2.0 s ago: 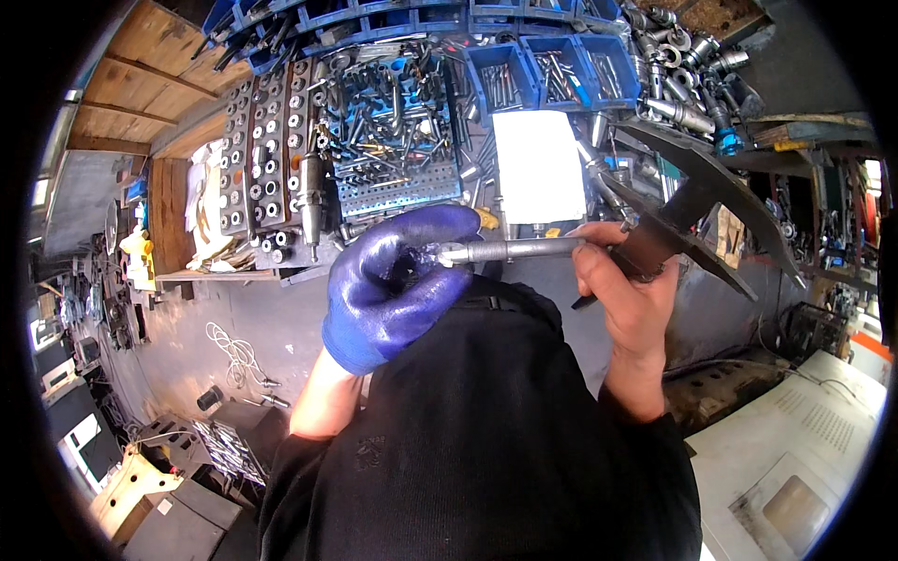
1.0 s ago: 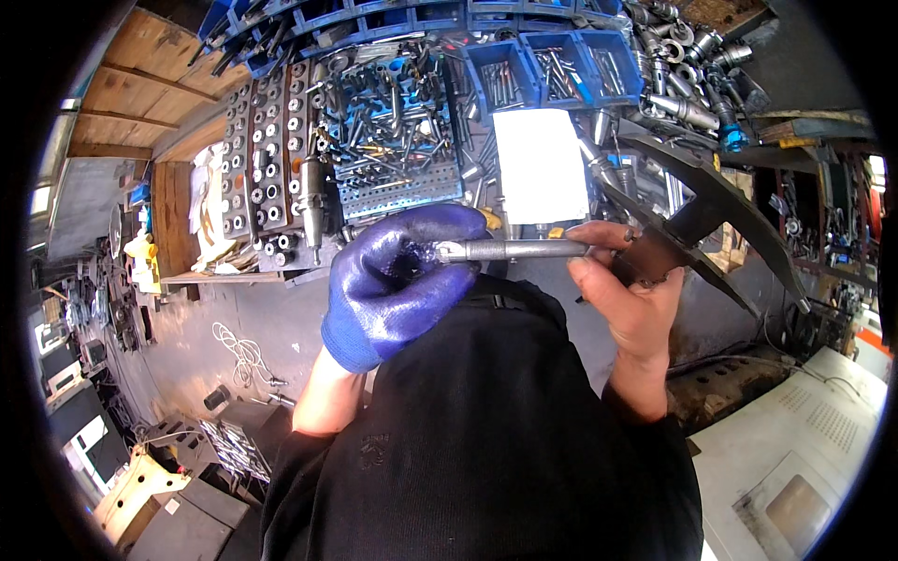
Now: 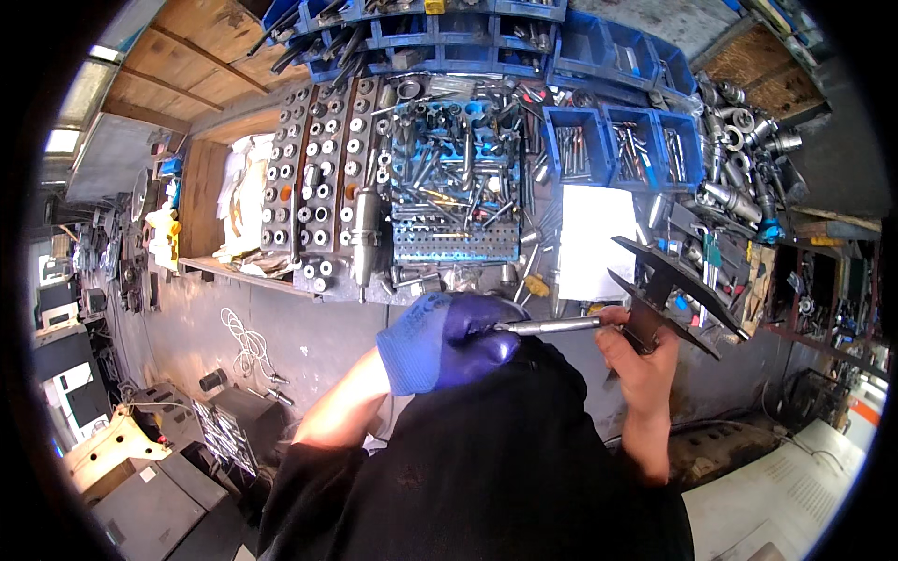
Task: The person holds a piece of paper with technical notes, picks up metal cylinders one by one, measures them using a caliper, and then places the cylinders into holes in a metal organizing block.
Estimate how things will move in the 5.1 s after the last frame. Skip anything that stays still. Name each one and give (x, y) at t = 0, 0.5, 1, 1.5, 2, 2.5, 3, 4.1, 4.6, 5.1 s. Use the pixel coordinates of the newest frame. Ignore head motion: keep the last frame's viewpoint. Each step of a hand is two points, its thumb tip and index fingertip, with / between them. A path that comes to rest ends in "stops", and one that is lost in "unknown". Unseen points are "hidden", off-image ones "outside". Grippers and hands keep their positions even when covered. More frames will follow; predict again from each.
steel vernier caliper: (651, 304) (640, 269) (659, 281) (673, 288) (671, 287) (642, 263) (638, 270) (613, 249) (608, 245) (602, 243)
silver cylindrical cutter bar: (550, 325) (394, 101) hidden hidden hidden hidden hidden hidden hidden hidden
gray plastic tool case: hidden (407, 60) (407, 60) (407, 60) (407, 60) (407, 60) (407, 60) (407, 60) (413, 70) (420, 80)
left hand: (501, 348)/(513, 318) (381, 111)/(383, 130) (485, 79)/(477, 80) (520, 91)/(511, 91) (527, 91)/(516, 91) (450, 84)/(447, 80) (454, 85)/(450, 81) (408, 82)/(394, 77) (411, 60)/(400, 66) (407, 76)/(408, 100)
right hand: (603, 334)/(606, 317) (606, 287)/(596, 294) (621, 289)/(613, 296) (635, 298)/(625, 305) (637, 296)/(627, 304) (604, 281)/(599, 289) (601, 282)/(594, 293) (581, 269)/(574, 282) (575, 266)/(567, 279) (568, 265)/(561, 275)

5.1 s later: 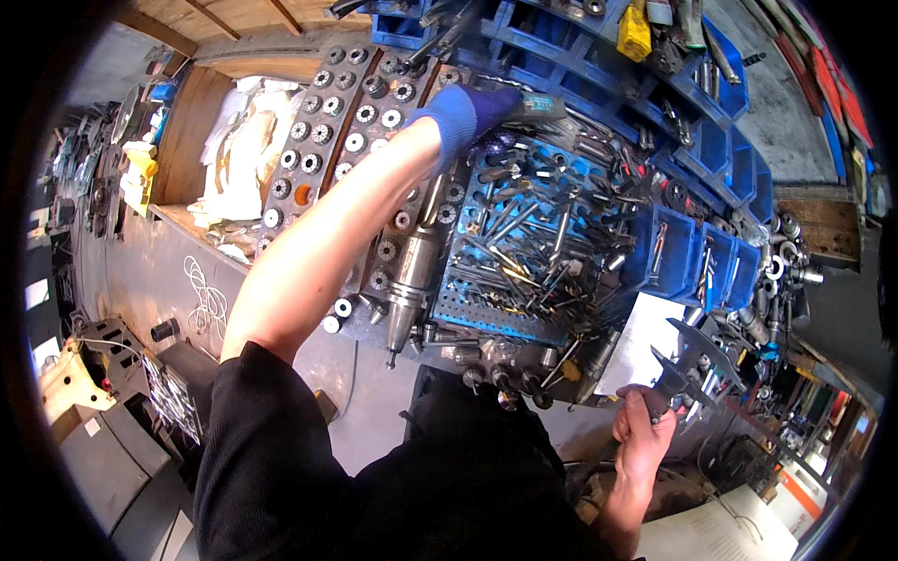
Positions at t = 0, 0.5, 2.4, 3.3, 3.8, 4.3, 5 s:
steel vernier caliper: (669, 381) (672, 385) (676, 387) (681, 387) (660, 394) (644, 379) (633, 387)
gray plastic tool case: (533, 107) (577, 90) hidden hidden hidden hidden hidden
slim steel cutter bar: hidden hidden hidden hidden (476, 46) (450, 204) (354, 290)
long dark steel rod: hidden hidden (485, 38) (468, 27) (484, 18) (475, 44) (475, 44)
left hand: (520, 93)/(504, 121) (568, 80)/(554, 106) (485, 60)/(468, 35) (453, 39)/(465, 55) (485, 72)/(497, 75) (445, 296)/(487, 241) (378, 402)/(423, 289)
right hand: (633, 391)/(621, 396) (637, 395)/(624, 399) (643, 399)/(632, 403) (653, 394)/(641, 397) (626, 400)/(612, 404) (605, 385)/(591, 386) (587, 394)/(573, 393)

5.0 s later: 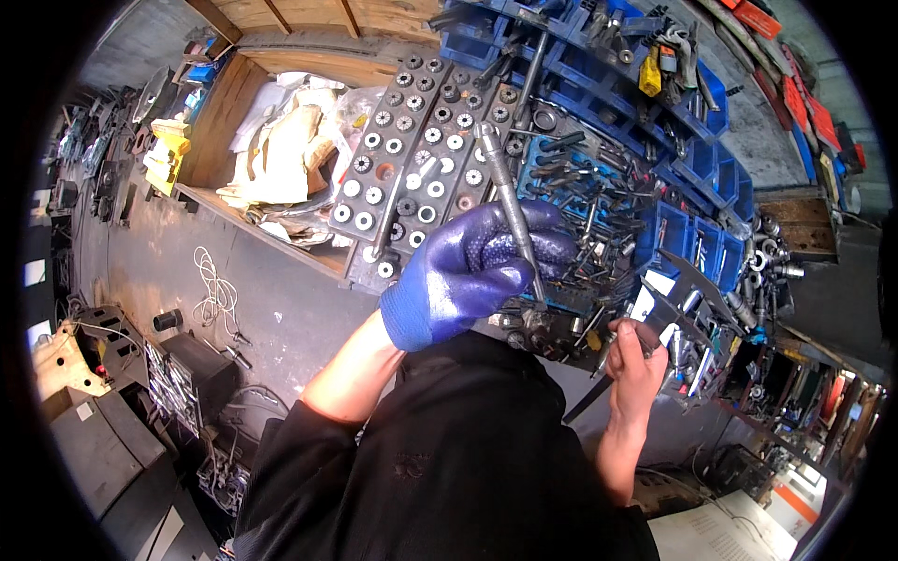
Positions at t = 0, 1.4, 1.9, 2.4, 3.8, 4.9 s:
steel vernier caliper: (658, 317) (652, 323) (653, 330) (614, 317) (620, 305) (639, 291)
slim steel cutter bar: (511, 208) (533, 172) (562, 103) hidden hidden hidden
left hand: (527, 280)/(548, 214) (533, 182)/(536, 196) (569, 110)/(553, 113) (580, 99)/(562, 90) (624, 112)/(632, 94) (688, 105)/(694, 54)
right hand: (626, 324)/(613, 327) (623, 328)/(612, 331) (621, 334)/(613, 339) (593, 323)/(586, 324) (605, 305)/(598, 308) (628, 294)/(620, 298)

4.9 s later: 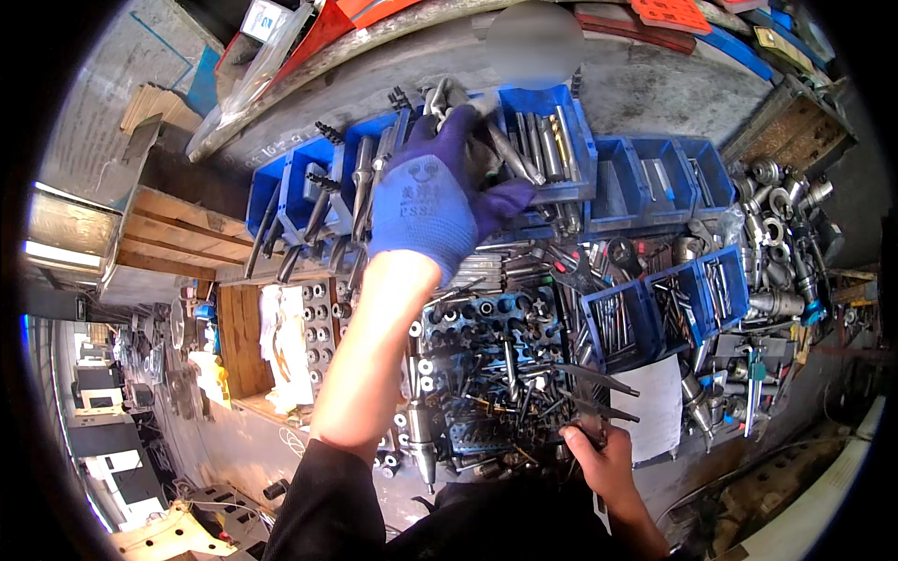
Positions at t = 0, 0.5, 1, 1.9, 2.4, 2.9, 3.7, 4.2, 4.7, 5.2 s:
steel vernier caliper: (589, 418) (592, 417) (600, 411) (605, 411) (607, 415) (603, 420) (591, 429) (575, 436) (550, 455) (529, 467)
gray work glove: (456, 107) (423, 55) (534, 94) (545, 132) stops
large steel end mill: (505, 149) (505, 149) (505, 149) (483, 138) (527, 151) (524, 163) (524, 163) (524, 163) hidden hidden
left hand: (509, 190)/(465, 112) (409, 69)/(405, 59) (588, 179)/(576, 111) (544, 148)/(561, 159) (579, 186)/(589, 213) (519, 251)/(543, 256) (449, 219)/(471, 215) (360, 266)/(379, 256) (348, 278)/(358, 267) (267, 216)/(293, 212)
right hand: (570, 432)/(568, 434) (574, 431)/(573, 436) (580, 428)/(576, 431) (585, 431)/(580, 431) (582, 431)/(578, 433) (577, 435)/(573, 438) (566, 447)/(563, 448) (551, 457)/(551, 457) (527, 472)/(527, 473) (506, 483)/(508, 482)

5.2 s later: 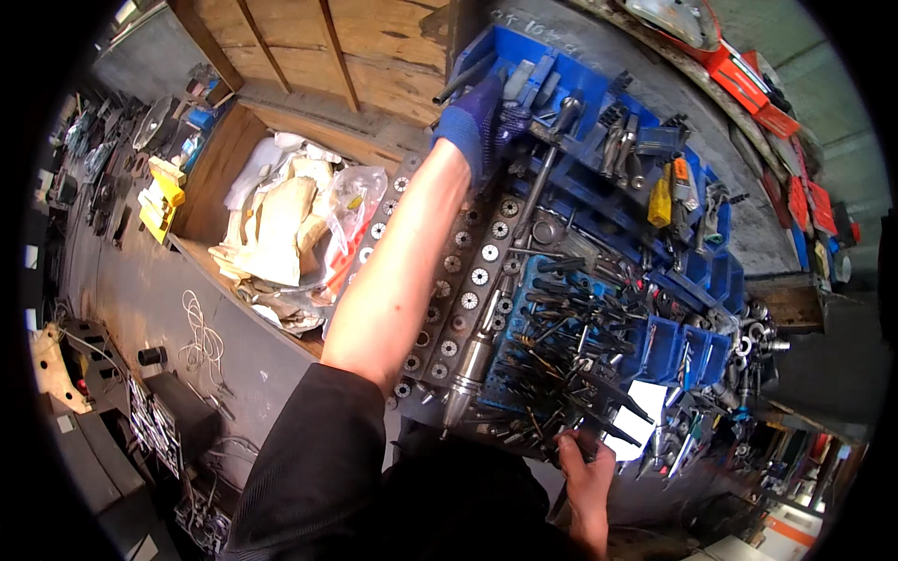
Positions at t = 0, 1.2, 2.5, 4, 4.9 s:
steel vernier caliper: (592, 428) (612, 448) (584, 452) (581, 427) (569, 424)
left hand: (493, 70)/(514, 91) (525, 489)/(531, 455) (527, 476)/(542, 450) (485, 85)/(492, 69) (460, 275)/(462, 256)
right hand: (563, 441)/(559, 441) (597, 478)/(624, 441) (588, 485)/(623, 458) (567, 464)/(588, 443) (558, 462)/(577, 437)

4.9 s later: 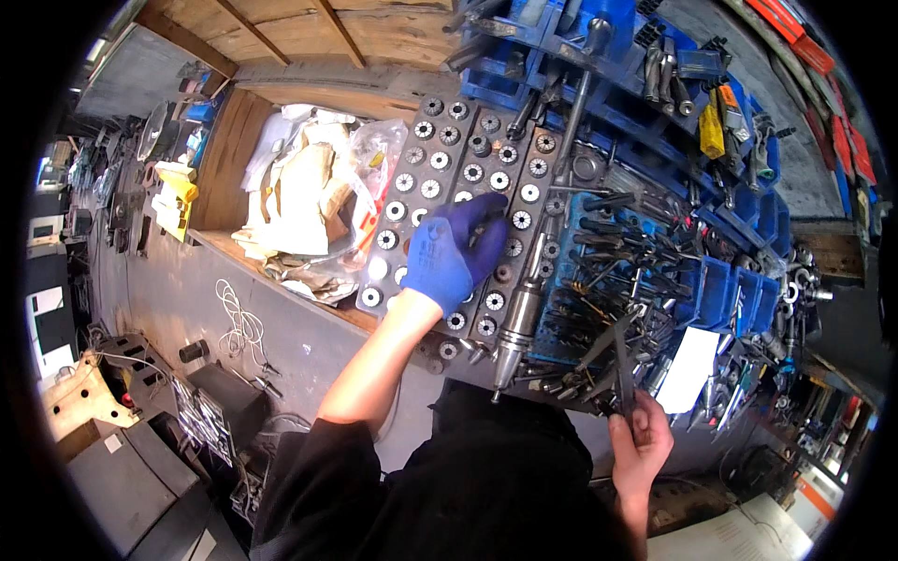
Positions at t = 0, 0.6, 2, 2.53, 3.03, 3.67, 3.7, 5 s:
steel vernier caliper: (626, 379) (630, 396) (631, 397) (638, 397) (622, 386) stops
thick drill with flanged shank: (530, 109) (530, 109) (551, 89) (554, 84) (518, 136) (478, 90) (479, 88) (489, 64)
left hand: (499, 221)/(499, 200) (522, 177)/(510, 152) (551, 102)/(529, 91) (562, 101)/(570, 116) (514, 175)/(536, 182) (484, 117)/(500, 134) (486, 113)/(500, 130) (573, 147)/(555, 136)
right hand: (615, 421)/(635, 393) (616, 436)/(637, 410) (619, 437)/(639, 410) (624, 437)/(644, 412) (613, 427)/(630, 398) stops

